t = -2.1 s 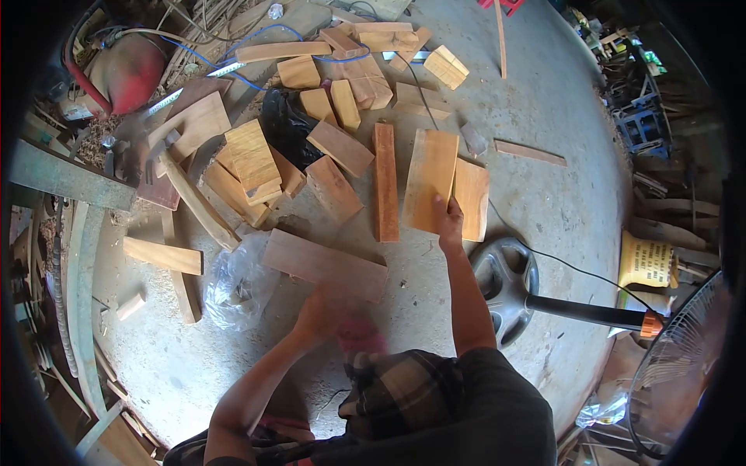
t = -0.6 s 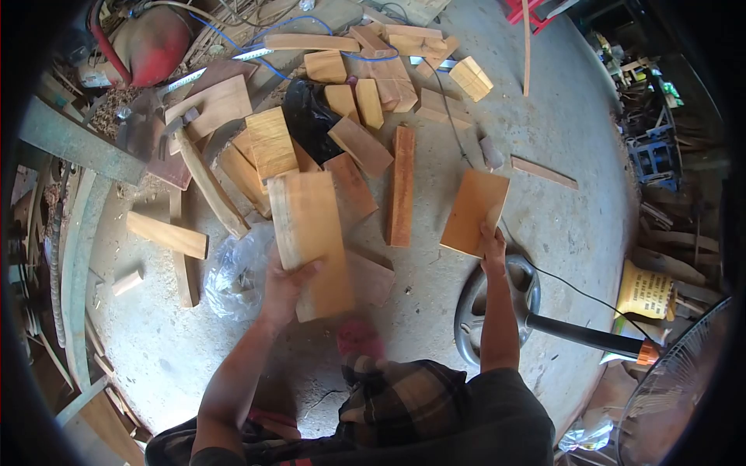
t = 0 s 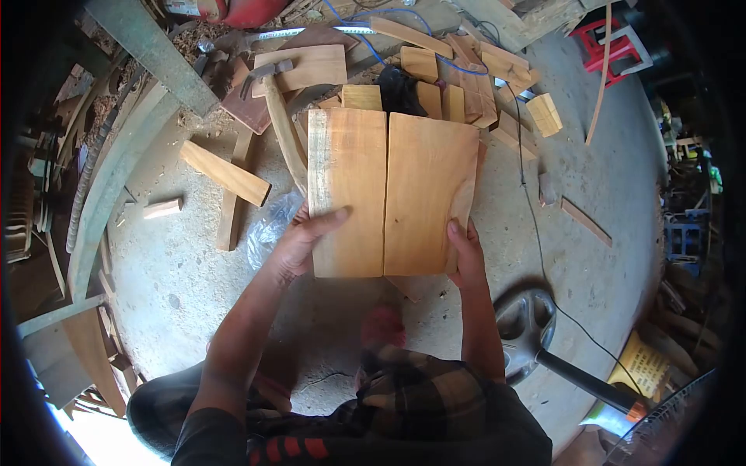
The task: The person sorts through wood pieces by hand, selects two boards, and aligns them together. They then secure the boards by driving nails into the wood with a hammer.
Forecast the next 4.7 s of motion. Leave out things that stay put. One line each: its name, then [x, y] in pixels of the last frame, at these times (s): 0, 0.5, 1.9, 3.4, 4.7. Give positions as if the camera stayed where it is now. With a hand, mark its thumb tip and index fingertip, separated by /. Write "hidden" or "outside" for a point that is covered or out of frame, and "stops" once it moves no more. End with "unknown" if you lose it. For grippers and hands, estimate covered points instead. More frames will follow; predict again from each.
wide board with pale edge: [347, 193] [340, 199] [332, 204] [325, 218] [381, 242]
wide orange-brown board: [429, 195] [424, 197] [411, 197] [399, 220] [420, 264]
left hand: [347, 214]/[346, 186] [339, 219]/[341, 193] [331, 219]/[332, 194] [321, 229]/[326, 215] [405, 231]/[392, 197]
right hand: [450, 223]/[446, 204] [447, 226]/[441, 207] [432, 225]/[430, 205] [408, 252]/[406, 235] [476, 162]/[488, 154]

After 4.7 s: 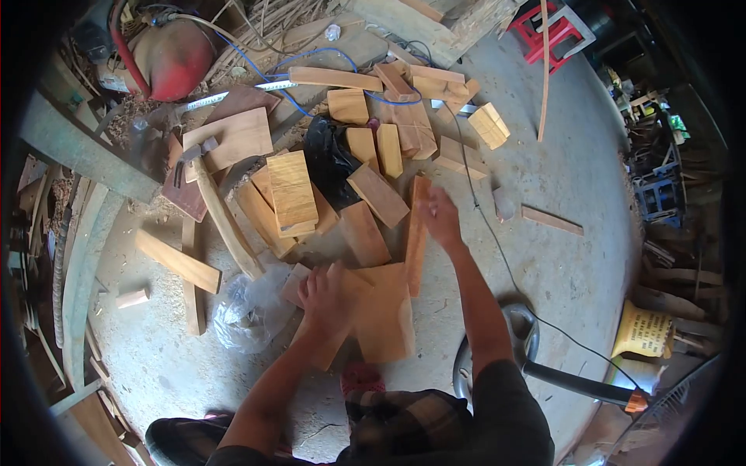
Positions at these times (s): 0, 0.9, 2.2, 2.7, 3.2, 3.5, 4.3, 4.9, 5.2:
tied bundle of reddish wood blocks: [409, 123] [411, 128] [462, 240] stops
yellow wood block with dark knot: [439, 90] [439, 90] [439, 90] [439, 90] [436, 80] [429, 181] [255, 371] [247, 400] [243, 412]
brown wood block with rough edge: [438, 75] [438, 75] [438, 75] [438, 75] [442, 66] [403, 167] [271, 367] [262, 411] [263, 419]
left hand: [357, 293]/[337, 263] [358, 291]/[338, 262] [398, 209]/[390, 179] [397, 210]/[388, 181] [398, 209]/[388, 179] [387, 212]/[371, 184] [237, 374]/[259, 360] [231, 404]/[250, 387] [229, 422]/[248, 403]
right hand: [419, 205]/[430, 191] [404, 155]/[429, 126] [427, 151]/[440, 130] [434, 89]/[436, 59] [440, 101]/[455, 73] [454, 161]/[437, 156] [273, 357]/[263, 350] [268, 394]/[266, 393] [271, 397]/[256, 406]

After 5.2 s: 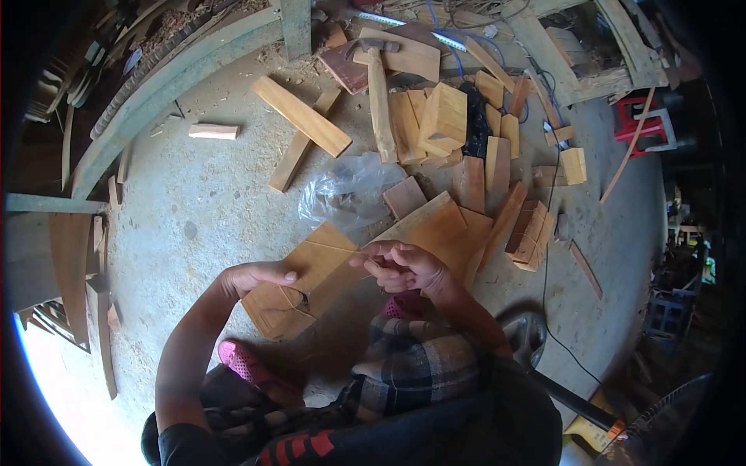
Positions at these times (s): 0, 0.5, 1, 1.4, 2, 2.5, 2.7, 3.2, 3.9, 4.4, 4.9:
tied bundle of reddish wood blocks: [530, 235] [530, 235] [530, 235] [530, 235] [530, 235] [530, 235] [530, 235] [530, 235] [532, 233] [475, 240] [273, 234]
yellow wood block with dark knot: [300, 281] [295, 253] [303, 237] [303, 237] [294, 214] [294, 208] [302, 206] [298, 211] [261, 221] [231, 233] [240, 243]
brown wood block with rough edge: [330, 292] [321, 259] [331, 234] [332, 230] [323, 210] [323, 204] [328, 202] [288, 210] [240, 221] [211, 235] [222, 244]
left hand: [294, 276]/[309, 275] [286, 246]/[308, 248] [290, 226]/[319, 231] [287, 229]/[311, 229] [285, 203]/[310, 197] [281, 198]/[306, 188] [283, 197]/[307, 189] [301, 214]/[271, 185] [271, 219]/[226, 199] [246, 238]/[198, 227] [239, 243]/[200, 241]
right hand: [396, 250]/[353, 264] [338, 287]/[338, 266] [328, 267]/[334, 260] [332, 262]/[337, 252] [333, 284]/[346, 275] [344, 278]/[344, 271] [347, 276]/[344, 269] [375, 270]/[366, 265] [519, 231]/[548, 243] [474, 256]/[487, 236] [268, 263]/[293, 224]

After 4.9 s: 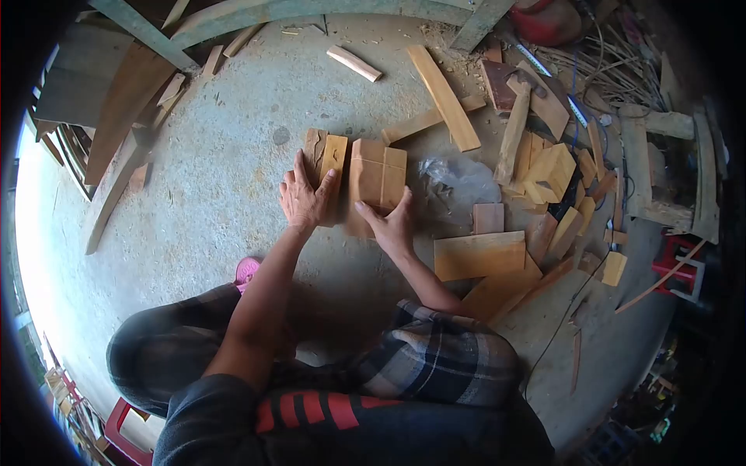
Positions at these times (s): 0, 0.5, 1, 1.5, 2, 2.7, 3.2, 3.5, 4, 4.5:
tied bundle of reddish wood blocks: [378, 184] [364, 184] [362, 185] [363, 188] [370, 185] [557, 314] [538, 325] [542, 321] stops
brown wood block with rough edge: [314, 165] [311, 167] [308, 174] [289, 177] [275, 176] [282, 176] [282, 176] [282, 176] [278, 173] [237, 184]
left hand: [338, 175]/[295, 151] [340, 193]/[291, 155] [323, 173]/[297, 154] [279, 162]/[272, 150] [303, 151]/[295, 141] [341, 130]/[329, 113] [367, 138]/[372, 117] [287, 165]/[274, 129] [282, 184]/[249, 151] [215, 173]/[240, 172]
right hand: [359, 208]/[399, 186] [359, 203]/[388, 180] [358, 209]/[384, 187] [361, 213]/[397, 185] [356, 218]/[405, 174] [553, 319]/[561, 326] [543, 340]/[547, 347] [537, 295]/[555, 286] [431, 234]/[421, 176] [330, 194]/[338, 166]

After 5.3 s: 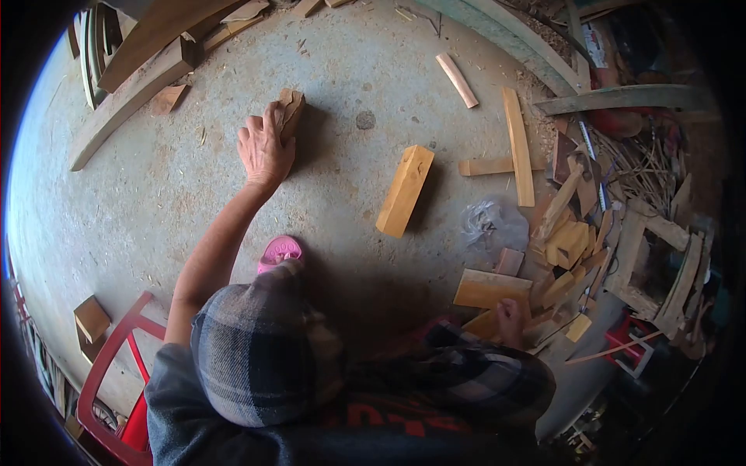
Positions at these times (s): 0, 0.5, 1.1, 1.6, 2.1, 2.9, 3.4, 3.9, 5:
yellow wood block with dark knot: [404, 191] [403, 182] [376, 173] [384, 165] [378, 168] [411, 171] [413, 175] [420, 199] [395, 162]
brown wood block with rough edge: [283, 126] [278, 140] stops
left hand: [289, 140]/[277, 104] [415, 200]/[397, 154] [377, 155]/[400, 171] [380, 147]/[387, 143] [383, 152]/[417, 170] [410, 196]/[419, 171] [410, 197]/[405, 169] [395, 203]/[421, 200] [399, 182]/[381, 154]
right hand: [498, 305]/[501, 302] [490, 333]/[496, 335] [488, 321]/[493, 323] [505, 311]/[508, 311] [479, 231]/[482, 211] [426, 201]/[412, 231] [424, 201]/[413, 193] [456, 184]/[433, 164] [473, 257]/[474, 238]

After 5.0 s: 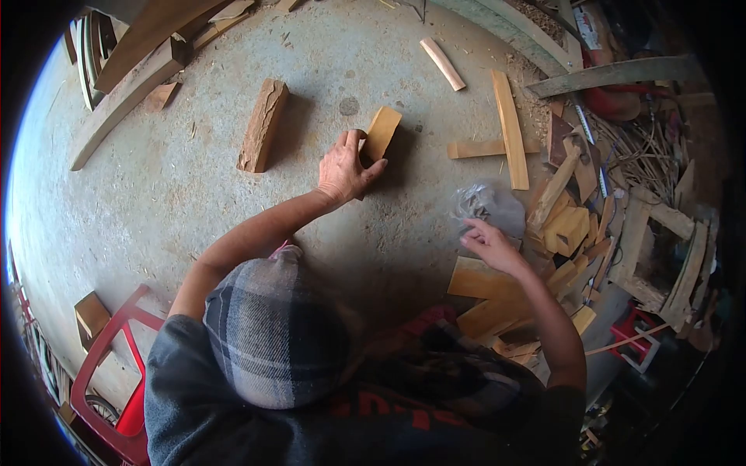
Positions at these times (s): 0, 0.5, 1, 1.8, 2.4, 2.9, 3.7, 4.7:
wide board with pale edge: [485, 278] [485, 278] [489, 284] [329, 133] [280, 95] [312, 101] [323, 105] [324, 98]
yellow wood block with dark knot: [377, 144] [380, 154] [376, 165] [376, 165] [371, 150] [354, 158] stops
left hand: [381, 164]/[362, 137] [390, 170]/[373, 138] [387, 190]/[381, 155] [261, 97]/[271, 98] [206, 80]/[221, 83] [245, 68]/[246, 71] [254, 98]/[255, 88] [255, 95]/[263, 83]
right hand: [463, 241]/[464, 222] [516, 307]/[523, 306] [526, 280]/[529, 277] [391, 124]/[388, 131] [352, 159]/[389, 140] [380, 128]/[393, 119] [364, 129]/[377, 121] [369, 125]/[374, 119]

